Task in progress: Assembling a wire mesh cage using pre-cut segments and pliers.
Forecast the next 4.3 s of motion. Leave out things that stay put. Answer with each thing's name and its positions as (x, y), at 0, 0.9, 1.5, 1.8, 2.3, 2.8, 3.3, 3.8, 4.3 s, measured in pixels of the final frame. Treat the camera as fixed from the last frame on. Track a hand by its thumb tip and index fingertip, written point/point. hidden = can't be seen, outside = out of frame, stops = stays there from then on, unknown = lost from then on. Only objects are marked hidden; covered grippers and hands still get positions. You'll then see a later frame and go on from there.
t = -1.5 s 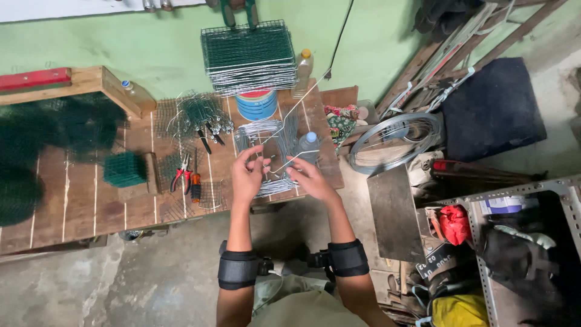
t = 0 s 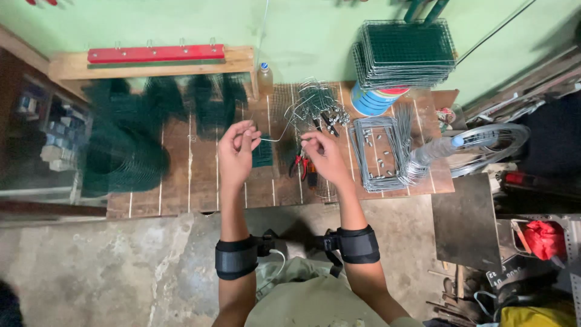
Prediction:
bent silver wire frame: (271, 134) (218, 98) (207, 99) (207, 96) (224, 69) (250, 85) (283, 99) (288, 99) (303, 107)
small square of green wire mesh: hidden hidden (267, 136) (267, 137) (275, 128) (285, 118) (298, 105) (300, 102) (307, 104)
left hand: (249, 132)/(251, 122) (202, 109)/(202, 98) (192, 113)/(192, 101) (191, 110)/(191, 97) (204, 83)/(204, 70) (232, 97)/(231, 83) (262, 107)/(265, 89) (268, 110)/(271, 93) (279, 115)/(285, 99)
right hand: (303, 145)/(302, 139) (282, 148)/(288, 125) (273, 150)/(279, 116) (272, 143)/(278, 106) (287, 115)/(308, 80) (322, 106)/(327, 100) (314, 113)/(310, 102) (316, 115)/(321, 100) (320, 119)/(339, 97)

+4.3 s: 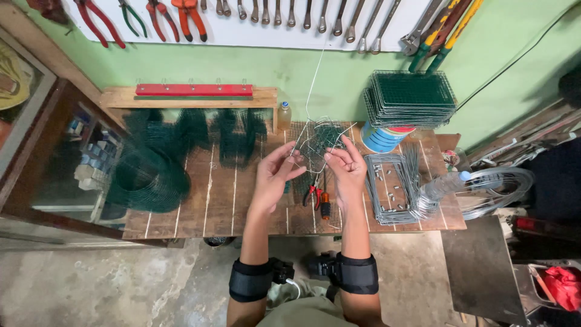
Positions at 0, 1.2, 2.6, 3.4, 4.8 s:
bent silver wire frame: (311, 148) (365, 132) (360, 123) (356, 126) (353, 123)
small square of green wire mesh: (315, 145) (361, 123) (355, 120) (351, 124) (347, 121)
left hand: (290, 158)/(294, 143) (373, 157)/(344, 113) (368, 140)/(327, 100) (364, 142)/(313, 102) (358, 138)/(342, 104)
right hand: (328, 158)/(343, 136) (378, 141)/(390, 121) (380, 125)/(378, 117) (375, 130)/(372, 123) (376, 127)/(373, 120)

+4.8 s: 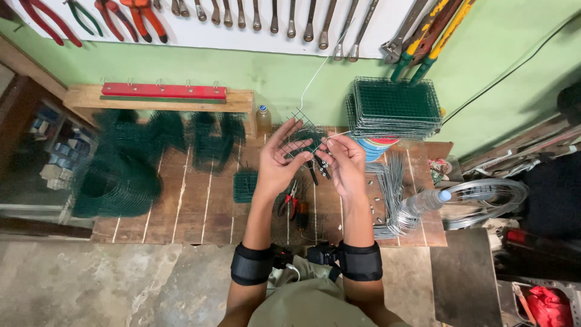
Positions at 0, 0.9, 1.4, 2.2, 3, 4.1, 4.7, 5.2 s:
bent silver wire frame: (306, 138) (300, 152) (300, 154) (292, 132) (280, 129) (207, 120) (198, 121) (211, 130)
small square of green wire mesh: (300, 135) (292, 139) (293, 142) (284, 132) (278, 137) (204, 130) (199, 126) (208, 137)
red-handled needle-nose pliers: (288, 200) (288, 200) (288, 200) (288, 200) (293, 186) (281, 183) (204, 163) (175, 148)
left hand: (307, 155)/(293, 118) (298, 159)/(287, 121) (297, 162)/(288, 123) (295, 148)/(276, 115) (287, 150)/(266, 121) (216, 143)/(193, 112) (206, 142)/(185, 107) (216, 148)/(199, 113)
right hand: (332, 143)/(330, 135) (324, 154)/(320, 142) (330, 156)/(323, 146) (299, 188)/(299, 179) (287, 198)/(283, 191) (297, 185)/(299, 175) (269, 159)/(267, 156) (273, 150)/(270, 135)

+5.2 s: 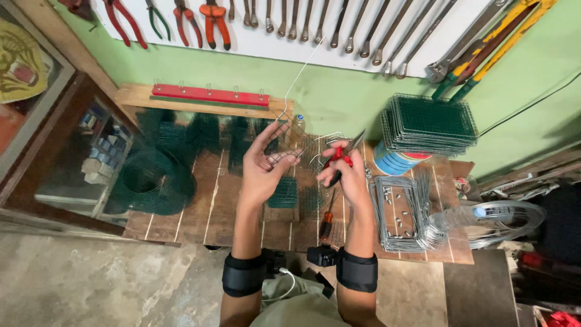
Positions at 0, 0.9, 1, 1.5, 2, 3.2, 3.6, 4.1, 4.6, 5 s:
bent silver wire frame: (287, 138) (342, 148) (344, 151) (361, 156) (371, 160) (382, 170) stops
small square of green wire mesh: (283, 144) (334, 156) (336, 159) (353, 163) (363, 167) (374, 174) stops
red-handled needle-nose pliers: (341, 158) (378, 169) (383, 172) (400, 178) (409, 182) (425, 196) (426, 194) (425, 197) (424, 198) (420, 193)
left hand: (291, 156)/(276, 121) (338, 166)/(330, 140) (341, 169)/(333, 143) (355, 173)/(351, 147) (364, 178)/(361, 150) (377, 194)/(373, 157) (378, 190)/(372, 155) (377, 192)/(373, 157) (380, 198)/(376, 161) (380, 193)/(374, 158)
right hand: (336, 161)/(333, 146) (366, 165)/(365, 168) (370, 168)/(369, 168) (382, 171)/(381, 173) (388, 174)/(387, 179) (400, 191)/(402, 186) (401, 189)/(395, 180) (405, 193)/(396, 186) (399, 197)/(401, 187) (403, 188)/(391, 184)

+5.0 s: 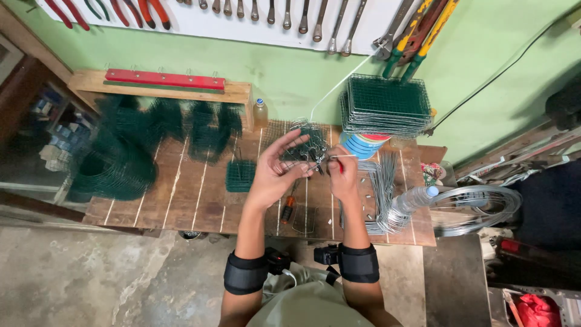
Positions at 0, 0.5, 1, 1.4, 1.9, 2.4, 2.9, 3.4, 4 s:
bent silver wire frame: (307, 143) (294, 134) (303, 129) (310, 130) (318, 127) (304, 120) (271, 118) (245, 122) (223, 129)
small square of green wire mesh: (299, 147) (287, 146) (292, 141) (296, 142) (304, 140) (291, 133) (258, 130) (240, 130) (217, 137)
red-handled needle-nose pliers: (334, 163) (319, 160) (316, 161) (319, 161) (322, 158) (315, 155) (286, 152) (274, 158) (260, 165)
left hand: (304, 167)/(299, 132) (291, 154)/(285, 129) (295, 151)/(297, 132) (299, 150)/(304, 137) (301, 147)/(313, 133) (292, 144)/(298, 125) (258, 141)/(263, 129) (245, 146)/(237, 115) (222, 153)/(216, 120)
right hand: (330, 162)/(327, 161) (325, 148)/(314, 160) (323, 147)/(312, 161) (327, 144)/(314, 161) (336, 136)/(319, 155) (324, 134)/(310, 156) (293, 133)/(282, 155) (283, 140)/(271, 158) (275, 147)/(256, 155)

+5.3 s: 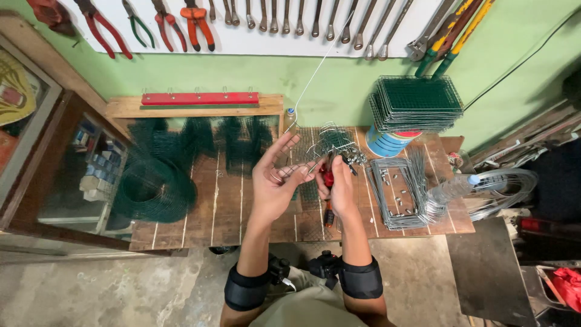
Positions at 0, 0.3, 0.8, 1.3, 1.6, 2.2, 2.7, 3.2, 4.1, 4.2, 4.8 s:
bent silver wire frame: (299, 148) (298, 148) (303, 151) (308, 154) (298, 150) (311, 146) (338, 126) (353, 127) (377, 132) stops
small square of green wire mesh: (296, 154) (294, 154) (299, 156) (302, 161) (296, 155) (307, 147) (337, 124) (351, 125) (374, 132) stops
red-handled needle-nose pliers: (328, 174) (330, 172) (333, 173) (333, 173) (334, 173) (347, 164) (359, 154) (374, 152) (397, 157) (398, 158) (403, 154)
left hand: (302, 168)/(287, 134) (300, 170)/(285, 134) (301, 173)/(288, 137) (302, 179)/(297, 143) (299, 171)/(285, 137) (306, 173)/(280, 126) (317, 150)/(299, 118) (332, 146)/(321, 123) (366, 158)/(352, 133) (367, 159)/(353, 134) (370, 157)/(339, 124)
right hand: (342, 156)/(319, 167) (335, 162)/(322, 170) (331, 164)/(330, 175) (335, 172)/(335, 177) (326, 164)/(324, 167) (332, 151)/(333, 154) (357, 136)/(352, 144) (372, 136)/(368, 144) (397, 142)/(391, 148) (397, 143)/(390, 149) (393, 142)/(384, 148)

